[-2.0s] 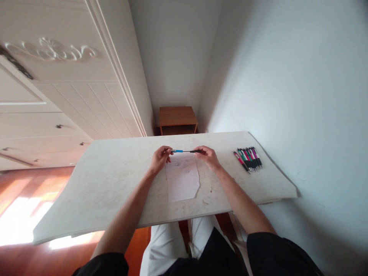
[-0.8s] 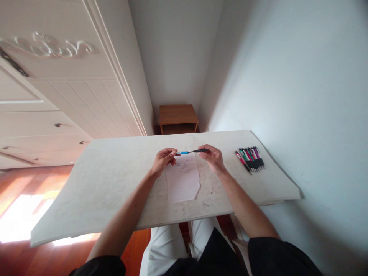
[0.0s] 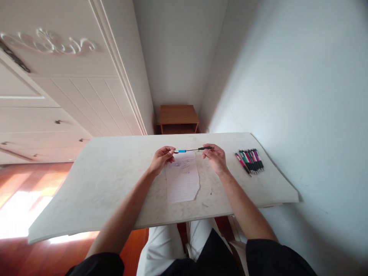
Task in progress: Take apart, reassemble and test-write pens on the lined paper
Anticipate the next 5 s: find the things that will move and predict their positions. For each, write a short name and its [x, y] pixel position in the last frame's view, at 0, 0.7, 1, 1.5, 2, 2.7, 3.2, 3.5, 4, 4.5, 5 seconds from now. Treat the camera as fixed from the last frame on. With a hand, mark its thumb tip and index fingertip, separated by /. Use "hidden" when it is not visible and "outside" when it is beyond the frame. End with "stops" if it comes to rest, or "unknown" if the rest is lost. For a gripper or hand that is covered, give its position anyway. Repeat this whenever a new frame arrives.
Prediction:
black pen grip section: [203, 149] [206, 147] [206, 152] [202, 156] stops
thin ink refill: [191, 150] [190, 149] [188, 149] [190, 151] [191, 153] [199, 150] [194, 154] [193, 155] [189, 161] [187, 157] [186, 158]
left hand: [175, 151]/[174, 150] [172, 149]/[172, 148] [171, 149]/[171, 148] [172, 150]/[172, 149] [174, 151]/[174, 151] [170, 151]/[170, 149] [169, 156]/[172, 154] [173, 154]/[173, 151] [183, 162]/[183, 162] [178, 159]/[180, 159] [178, 158]/[181, 159]
right hand: [205, 150]/[204, 146] [207, 149]/[206, 146] [206, 155]/[207, 151] [203, 156]/[201, 155] [200, 158]/[200, 150] [206, 153]/[204, 152] [202, 156]/[199, 155] [201, 156]/[199, 156] [196, 161]/[194, 161] [201, 157]/[199, 157] [205, 152]/[202, 152]

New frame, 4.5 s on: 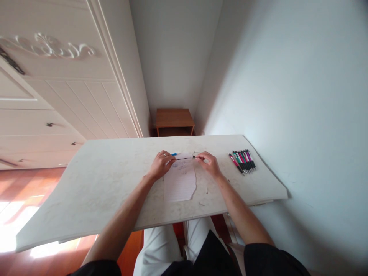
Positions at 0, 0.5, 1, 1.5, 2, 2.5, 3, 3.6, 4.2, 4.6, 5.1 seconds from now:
blue pen barrel: [173, 155] [173, 155] [173, 155] [173, 155] [171, 156] [166, 153] [158, 144] [163, 145] [168, 149] stops
left hand: [175, 160]/[177, 161] [175, 160]/[178, 161] [167, 152]/[168, 153] [161, 156]/[162, 157] [167, 157]/[167, 153] [161, 151]/[163, 149] [159, 147]/[160, 149] [164, 150]/[163, 147] [167, 152]/[165, 149] stops
right hand: [196, 158]/[195, 159] [201, 153]/[198, 153] [209, 152]/[206, 154] [199, 162]/[198, 166] [197, 162]/[194, 165] [196, 162]/[194, 165] [196, 161]/[192, 162] [181, 155]/[180, 152] [177, 153]/[178, 153] [179, 151]/[177, 153] [181, 149]/[177, 149]

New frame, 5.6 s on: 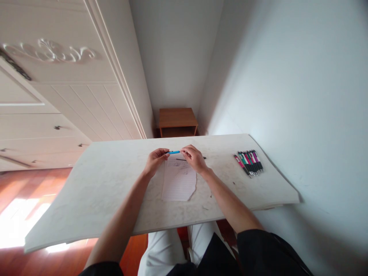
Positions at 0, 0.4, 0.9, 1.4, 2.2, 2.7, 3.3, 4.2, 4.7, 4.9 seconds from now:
blue pen barrel: [173, 153] [173, 152] [173, 152] [173, 153] [168, 149] [166, 153] [166, 164] [165, 148] [168, 151] [170, 153]
thin ink refill: [183, 159] [183, 159] [183, 159] [183, 159] [183, 159] [184, 160] [184, 159] [183, 158] [191, 155] [196, 156]
left hand: [170, 155]/[168, 151] [170, 155]/[168, 152] [170, 155]/[169, 152] [170, 155]/[169, 152] [164, 153]/[165, 154] [163, 156]/[166, 155] [164, 165]/[168, 162] [161, 152]/[162, 149] [163, 154]/[164, 151] [165, 155]/[166, 153]
right hand: [182, 152]/[180, 152] [183, 152]/[179, 151] [182, 153]/[179, 152] [181, 153]/[178, 152] [195, 146]/[192, 144] [190, 161]/[189, 161] [189, 160]/[189, 162] [191, 158]/[189, 160] [195, 159]/[193, 160] [199, 161]/[198, 161]

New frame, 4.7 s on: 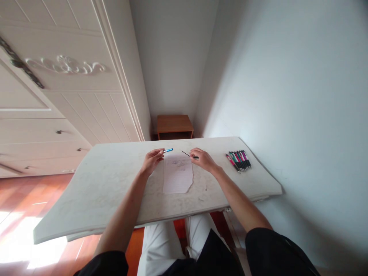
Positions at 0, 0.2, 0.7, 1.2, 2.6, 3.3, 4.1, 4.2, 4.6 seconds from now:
blue pen barrel: [168, 150] [170, 152] [171, 155] [173, 157] [180, 161] [180, 162] [179, 162] [180, 162] [177, 157]
left hand: [163, 152]/[164, 150] [165, 154]/[165, 152] [167, 156]/[166, 154] [169, 157]/[168, 155] [176, 163]/[173, 161] [177, 165]/[174, 163] [177, 165]/[176, 161] [177, 165]/[176, 161] [176, 160]/[174, 158]
right hand: [192, 158]/[190, 158] [195, 159]/[194, 159] [197, 158]/[196, 157] [196, 160]/[195, 158] [195, 159]/[196, 156] [193, 162]/[194, 158] [192, 163]/[193, 159] [191, 163]/[192, 158] [207, 153]/[206, 150]

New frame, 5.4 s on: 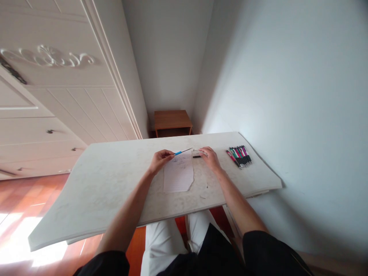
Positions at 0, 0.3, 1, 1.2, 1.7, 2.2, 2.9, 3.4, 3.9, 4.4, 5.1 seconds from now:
blue pen barrel: [177, 154] [177, 154] [177, 155] [177, 154] [178, 156] [178, 157] stops
thin ink refill: [186, 150] [187, 151] [187, 152] [187, 151] [188, 156] [188, 156] [188, 157] [188, 159] stops
right hand: [200, 152]/[197, 151] [199, 153]/[195, 152] [199, 152]/[196, 154] [201, 150]/[198, 151] [198, 156]/[199, 151] [197, 156]/[198, 152] [196, 157]/[195, 153] [195, 160]/[192, 156] [192, 161]/[189, 157] stops

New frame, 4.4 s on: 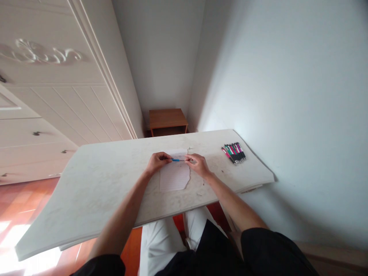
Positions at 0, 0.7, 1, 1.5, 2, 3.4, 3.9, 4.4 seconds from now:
black pen grip section: hidden hidden hidden [192, 155] [193, 155] [185, 156] stops
right hand: [186, 161]/[184, 157] [187, 160]/[184, 155] [187, 160]/[185, 155] [188, 159]/[189, 150] [196, 156]/[195, 155] [189, 157]/[189, 156] stops

